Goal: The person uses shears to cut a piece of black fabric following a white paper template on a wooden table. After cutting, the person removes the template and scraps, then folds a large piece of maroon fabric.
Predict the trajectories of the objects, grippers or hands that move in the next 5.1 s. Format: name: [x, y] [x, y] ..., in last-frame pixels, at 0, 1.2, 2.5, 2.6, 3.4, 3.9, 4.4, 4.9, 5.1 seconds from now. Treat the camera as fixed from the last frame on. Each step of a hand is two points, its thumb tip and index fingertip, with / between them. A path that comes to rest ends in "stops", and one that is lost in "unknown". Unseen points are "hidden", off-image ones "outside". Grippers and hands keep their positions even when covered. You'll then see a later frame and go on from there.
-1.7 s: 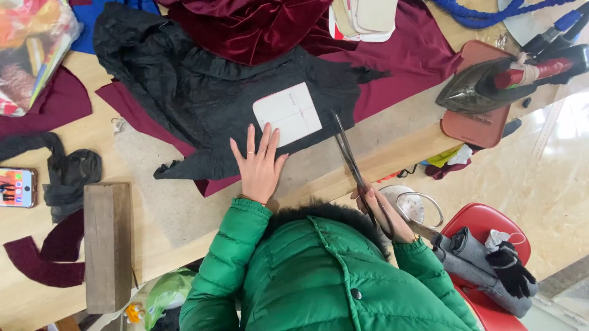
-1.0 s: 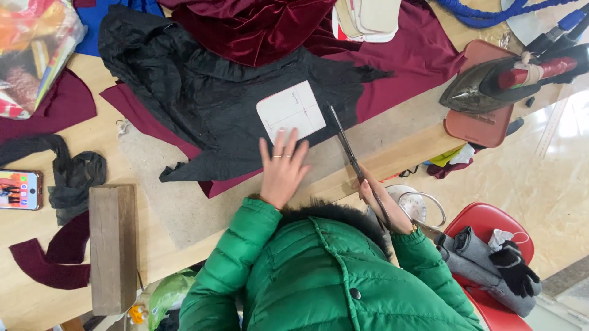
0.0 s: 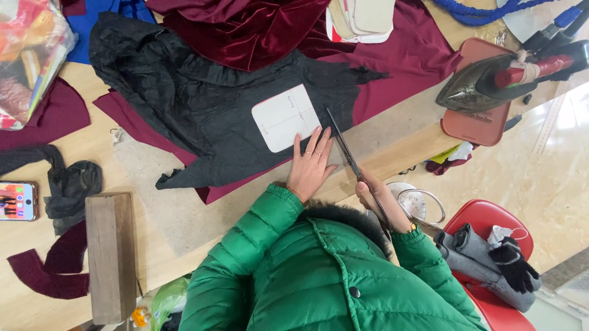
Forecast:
large metal tailor's shears: [359, 176] [346, 143] [375, 171] [379, 175] [406, 83] [399, 54] [365, 54] [363, 52] [360, 52]
left hand: [338, 166]/[332, 138] [335, 166]/[332, 139] [330, 185]/[332, 170] [322, 190]/[323, 178] [348, 141]/[331, 117] [347, 130]/[324, 112] stops
right hand: [360, 182]/[350, 164] [343, 148]/[340, 134] [385, 181]/[368, 186] [392, 184]/[372, 189] [424, 89]/[396, 82] [421, 49]/[383, 57] [382, 49]/[355, 57] [380, 60]/[348, 53] [375, 58]/[346, 54]

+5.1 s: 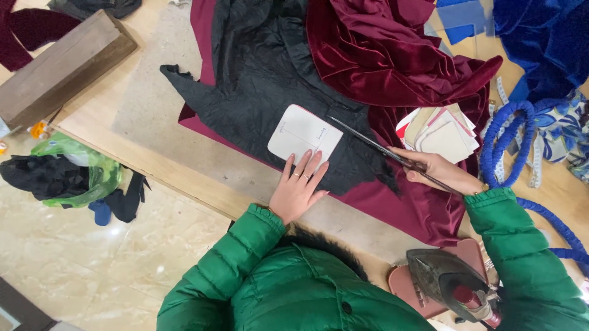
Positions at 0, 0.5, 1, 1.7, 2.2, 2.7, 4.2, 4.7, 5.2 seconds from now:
large metal tailor's shears: [396, 156] [383, 149] [372, 138] [374, 135] [339, 199] [244, 223] [223, 198] [227, 187] [231, 170]
left hand: [330, 190]/[330, 163] [331, 190]/[330, 162] [331, 190]/[330, 163] [330, 193]/[329, 165] [270, 181]/[277, 167] [224, 165]/[234, 153] [219, 132]/[226, 132] [218, 127]/[222, 128] [217, 127]/[221, 128]
right hand: [399, 173]/[386, 146] [384, 164]/[374, 137] [372, 153]/[363, 129] [380, 154]/[372, 127] [352, 230]/[342, 192] [244, 258]/[242, 229] [210, 215]/[230, 194] [215, 206]/[230, 184] [218, 186]/[235, 168]

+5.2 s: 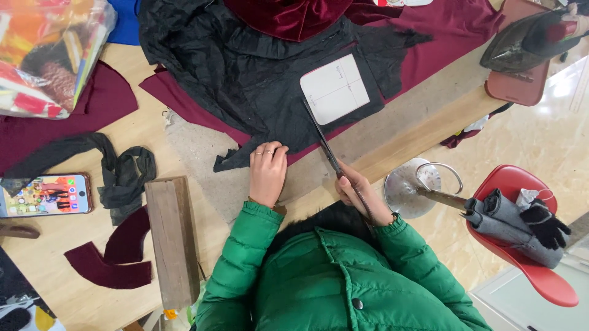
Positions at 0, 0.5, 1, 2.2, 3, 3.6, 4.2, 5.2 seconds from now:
large metal tailor's shears: [332, 159] [323, 145] [323, 143] [381, 128] [440, 156] [391, 232] [395, 290] [410, 35]
large black fabric: [256, 74] [249, 76] [247, 74] [386, 73] stops
left hand: [283, 154]/[286, 150] [283, 154]/[285, 151] [282, 155]/[285, 151] [279, 180]/[260, 170] [364, 269]/[352, 281] [353, 324]/[344, 329] outside [356, 142]/[332, 123]
right hand: [341, 175]/[330, 156] [335, 160]/[321, 144] [331, 152]/[317, 138] [412, 134]/[375, 141] [465, 134]/[441, 162] [412, 215]/[388, 221] [414, 273]/[397, 278] [406, 58]/[412, 20]

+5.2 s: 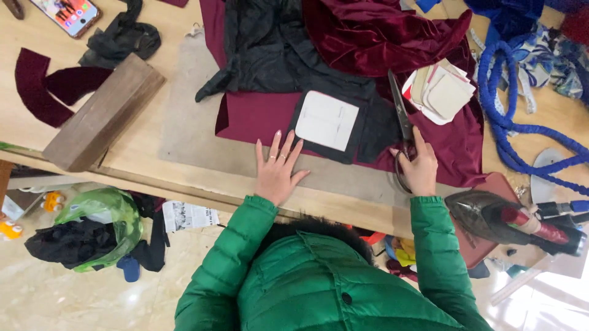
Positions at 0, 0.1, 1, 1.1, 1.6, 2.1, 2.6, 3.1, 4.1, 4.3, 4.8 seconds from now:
large metal tailor's shears: [406, 131] [404, 130] [403, 125] [403, 125] [403, 125] [403, 125] [403, 125] [400, 130] [394, 141] [354, 137] [347, 122]
white paper template: [327, 120] [327, 120] [327, 120] [327, 120] [308, 79] [310, 81] [321, 62] [340, 27] stops
large black fabric: [271, 51] [271, 51] [283, 2] outside [276, 8] stops
small square black fabric piece: [328, 124] [328, 124] [328, 124] [328, 124] [328, 124] [308, 92] [314, 94] [305, 95] [287, 107] stops
left hand: [310, 172]/[303, 141] [308, 172]/[301, 143] outside [310, 4]/outside [287, 118]/[270, 100] [291, 113]/[286, 102] [305, 112]/[303, 102] [293, 120]/[292, 110] [274, 134]/[273, 123] stops
right hand: [393, 149]/[416, 126] [393, 152]/[415, 128] [371, 145]/[382, 126] [356, 138]/[364, 121] [324, 105]/[337, 91] [336, 101]/[342, 104] [362, 79]/[362, 82] [400, 70]/[405, 64] [386, 170]/[391, 155] [371, 160]/[354, 146] [361, 132]/[344, 122]

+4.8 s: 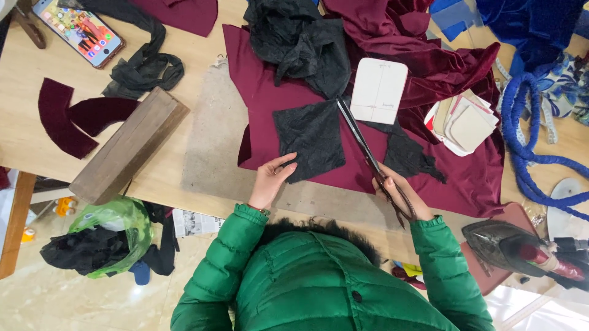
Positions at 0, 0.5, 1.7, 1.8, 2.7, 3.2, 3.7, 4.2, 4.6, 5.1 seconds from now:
large metal tailor's shears: [373, 164] [372, 164] [370, 165] [369, 166] [366, 186] [368, 190] [386, 192] [379, 200] [364, 195] [364, 195]
small square black fabric piece: [310, 140] [310, 140] [310, 141] [308, 144] [282, 133] [286, 140] [296, 151] [291, 138] [290, 139] [286, 136]
left hand: [297, 167]/[296, 156] [298, 169]/[296, 158] [295, 172]/[294, 160] [295, 171]/[294, 159] [312, 172]/[310, 155] [306, 167]/[305, 166] [266, 133]/[257, 118] [276, 114]/[273, 99] [271, 120]/[269, 105] [267, 116]/[267, 107]
right hand: [386, 173]/[367, 157] [380, 175]/[366, 160] [383, 178]/[366, 159] [383, 178]/[366, 159] [380, 197]/[361, 182] [377, 199]/[365, 181] [383, 201]/[395, 175] [376, 205]/[393, 181] [392, 202]/[396, 181] [306, 122]/[310, 110]

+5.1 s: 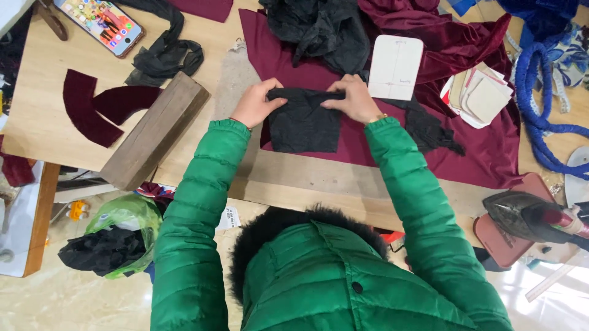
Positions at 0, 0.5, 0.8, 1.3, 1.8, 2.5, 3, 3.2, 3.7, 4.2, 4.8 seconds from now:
white paper template: [396, 67] [396, 67] [396, 67] [396, 67] [396, 67] [396, 67] [396, 67] [390, 65] [413, 58] [314, 122] [319, 123]
small square black fabric piece: [305, 120] [310, 110] [313, 113] [318, 127] [320, 126] [313, 126] [323, 127] [320, 120] stops
left hand: [285, 101]/[285, 92] [288, 95]/[286, 84] [283, 112]/[283, 88] [284, 121]/[298, 120] [284, 123]/[295, 115] [296, 115]/[299, 115] [301, 108]/[301, 107] [297, 110]/[287, 99] [284, 119]/[273, 96] [300, 130]/[297, 129] [306, 131]/[288, 121]
right hand: [323, 106]/[327, 93] [333, 110]/[341, 102] [339, 109]/[343, 101] [350, 117]/[345, 110] [355, 114]/[345, 108] [332, 135]/[329, 118] [355, 112]/[353, 95] [394, 79]/[414, 67] [421, 81]/[425, 80] [332, 144]/[337, 137] [342, 145]/[346, 132]

